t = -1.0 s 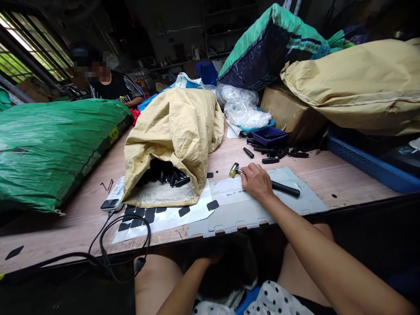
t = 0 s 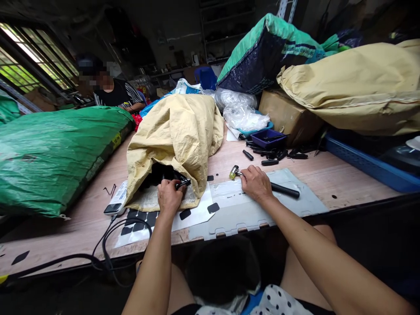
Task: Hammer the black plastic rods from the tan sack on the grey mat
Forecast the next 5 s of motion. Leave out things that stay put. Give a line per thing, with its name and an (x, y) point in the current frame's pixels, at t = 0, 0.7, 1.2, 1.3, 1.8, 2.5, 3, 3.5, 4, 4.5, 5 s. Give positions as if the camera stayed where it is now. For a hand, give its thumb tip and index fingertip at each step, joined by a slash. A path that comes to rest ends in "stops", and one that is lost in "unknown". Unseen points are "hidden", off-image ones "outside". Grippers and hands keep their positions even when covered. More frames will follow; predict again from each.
small hammer with yellow head and black handle: (264, 184) (264, 184) (265, 183) (265, 183) (265, 183) (264, 184) (265, 183) (265, 184) (262, 197) (261, 203) (269, 188)
black plastic rod: (181, 184) (224, 195) stops
left hand: (183, 185)/(181, 183) (223, 197)/(223, 194) stops
right hand: (243, 177)/(241, 174) (242, 176)/(242, 174) (243, 176)/(241, 174) (243, 176)/(241, 174) (242, 176)/(242, 174) (243, 176)/(242, 174) (243, 176)/(242, 173) (244, 177)/(241, 173) (239, 185)/(230, 179) (238, 192)/(228, 185) (248, 177)/(241, 171)

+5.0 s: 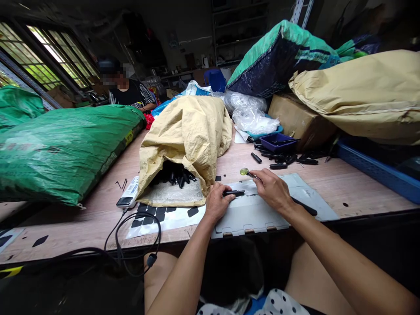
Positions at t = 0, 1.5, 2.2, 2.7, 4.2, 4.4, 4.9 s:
small hammer with yellow head and black handle: (278, 192) (279, 188) (278, 188) (278, 187) (279, 188) (280, 188) (266, 201)
black plastic rod: hidden hidden (188, 178) (181, 176) (235, 192) stops
left hand: (233, 195)/(232, 192) (236, 276)/(246, 266) (187, 176)/(185, 179) (187, 179)/(182, 184) (235, 195)/(233, 191) stops
right hand: (257, 180)/(250, 173) (257, 179)/(255, 176) (257, 179)/(255, 176) (256, 179)/(254, 176) (257, 179)/(254, 174) (259, 175)/(253, 171) (245, 189)/(235, 183)

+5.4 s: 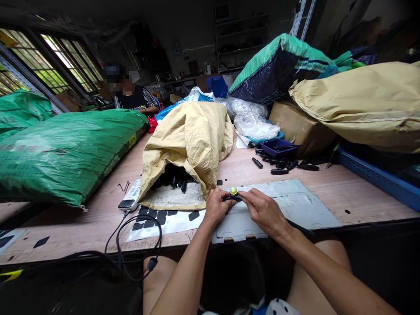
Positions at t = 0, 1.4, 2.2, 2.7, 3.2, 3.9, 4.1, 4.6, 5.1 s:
small hammer with yellow head and black handle: (271, 214) (272, 188) (272, 189) (272, 188) (272, 189) (272, 189) (273, 189) (273, 190) (269, 209)
black plastic rod: hidden hidden hidden hidden (183, 185) (236, 196) (236, 196) (236, 197) (232, 197)
right hand: (246, 197)/(236, 193) (251, 180)/(249, 177) (251, 180)/(250, 178) (251, 180)/(250, 178) (251, 180)/(250, 179) (251, 180)/(250, 178) (251, 180)/(250, 178) (251, 178)/(244, 171) (244, 196)/(235, 191)

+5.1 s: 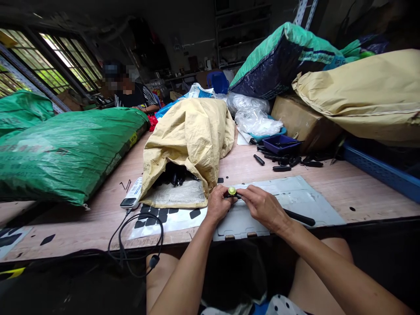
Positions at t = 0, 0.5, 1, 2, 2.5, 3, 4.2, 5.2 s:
small hammer with yellow head and black handle: (271, 207) (280, 198) (281, 190) stops
right hand: (246, 194)/(236, 189) (254, 184)/(246, 178) (257, 180)/(253, 176) stops

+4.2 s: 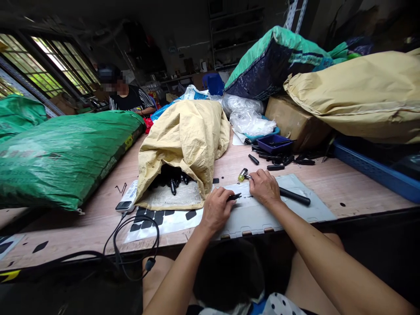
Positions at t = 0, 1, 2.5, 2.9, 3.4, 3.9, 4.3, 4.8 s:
black plastic rod: (232, 198) (232, 195) (230, 195) (230, 196) (263, 306) hidden hidden hidden
black plastic rod: (173, 186) (173, 186) (173, 186) (173, 186) (173, 186) (173, 186) (173, 186) (164, 186)
left hand: (234, 200)/(235, 196) (230, 198)/(229, 193) (227, 199)/(228, 194) (226, 200)/(228, 194) outside/(266, 306) (238, 281)/(242, 272) (169, 176)/(167, 177) (170, 187)/(166, 188)

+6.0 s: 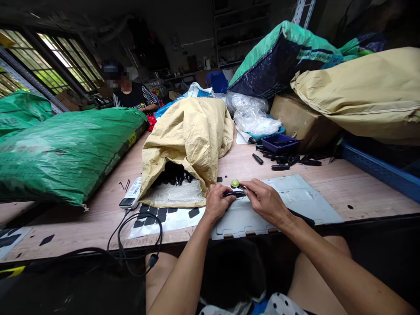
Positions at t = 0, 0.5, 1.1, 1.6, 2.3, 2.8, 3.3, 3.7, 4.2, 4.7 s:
small hammer with yellow head and black handle: (272, 203) (273, 204) (279, 189) (278, 188) (278, 188) (279, 189) (279, 189) (278, 188) (279, 188) (270, 203)
black plastic rod: (234, 193) (235, 194) (235, 194) (246, 209) hidden hidden hidden hidden hidden hidden
black plastic rod: hidden hidden hidden hidden hidden hidden (176, 180) (237, 192) stops
left hand: (234, 197)/(233, 192) (234, 196)/(234, 192) (234, 197)/(233, 192) (245, 218)/(246, 214) (242, 269)/(245, 265) unknown
right hand: (247, 189)/(238, 184) (249, 192)/(241, 187) (257, 178)/(251, 174) (255, 179)/(253, 174) (255, 179)/(253, 174) (256, 179)/(253, 175) (255, 179)/(253, 175) (255, 178)/(253, 174) (256, 177)/(253, 174) (245, 191)/(236, 186)

